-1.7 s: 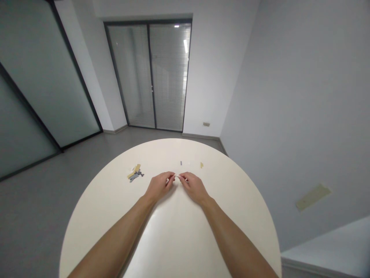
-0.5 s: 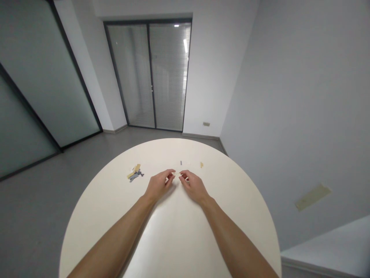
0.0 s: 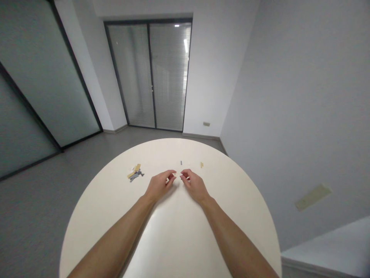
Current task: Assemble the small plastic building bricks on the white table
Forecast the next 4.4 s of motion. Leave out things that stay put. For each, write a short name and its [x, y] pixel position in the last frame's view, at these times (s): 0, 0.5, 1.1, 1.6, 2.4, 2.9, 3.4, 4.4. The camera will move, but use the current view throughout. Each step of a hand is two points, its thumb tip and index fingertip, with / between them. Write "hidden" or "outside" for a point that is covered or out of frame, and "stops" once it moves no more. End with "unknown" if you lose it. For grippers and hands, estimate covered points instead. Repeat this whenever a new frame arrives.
small white brick piece: [178, 174] [179, 174] [178, 174] [177, 175] [178, 175] [178, 174] [178, 176] [189, 173]
right hand: [182, 176]/[181, 174] [182, 175]/[181, 174] [182, 176]/[181, 175] [181, 176]/[180, 176] [181, 177]/[180, 178] [181, 178]/[179, 173] [181, 178]/[178, 177] [191, 174]/[191, 174]

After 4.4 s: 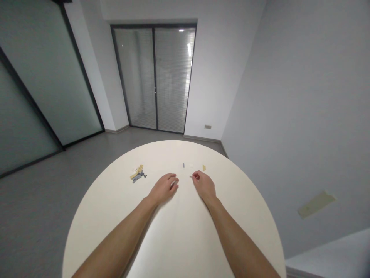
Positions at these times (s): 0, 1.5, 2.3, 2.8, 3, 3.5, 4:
small white brick piece: [191, 176] [191, 166] stops
tan flat brick plate: [139, 168] [139, 168] [139, 168] [139, 168] [143, 168] [149, 168] [152, 170]
left hand: [177, 185]/[179, 182] [176, 185]/[179, 181] [176, 184]/[179, 181] [154, 174]/[147, 169] [153, 174]/[145, 169] [156, 174]/[153, 169] [153, 172]/[154, 174]
right hand: [194, 177]/[194, 177] [194, 167]/[194, 167] [192, 173]/[195, 169] [191, 179]/[193, 173] stops

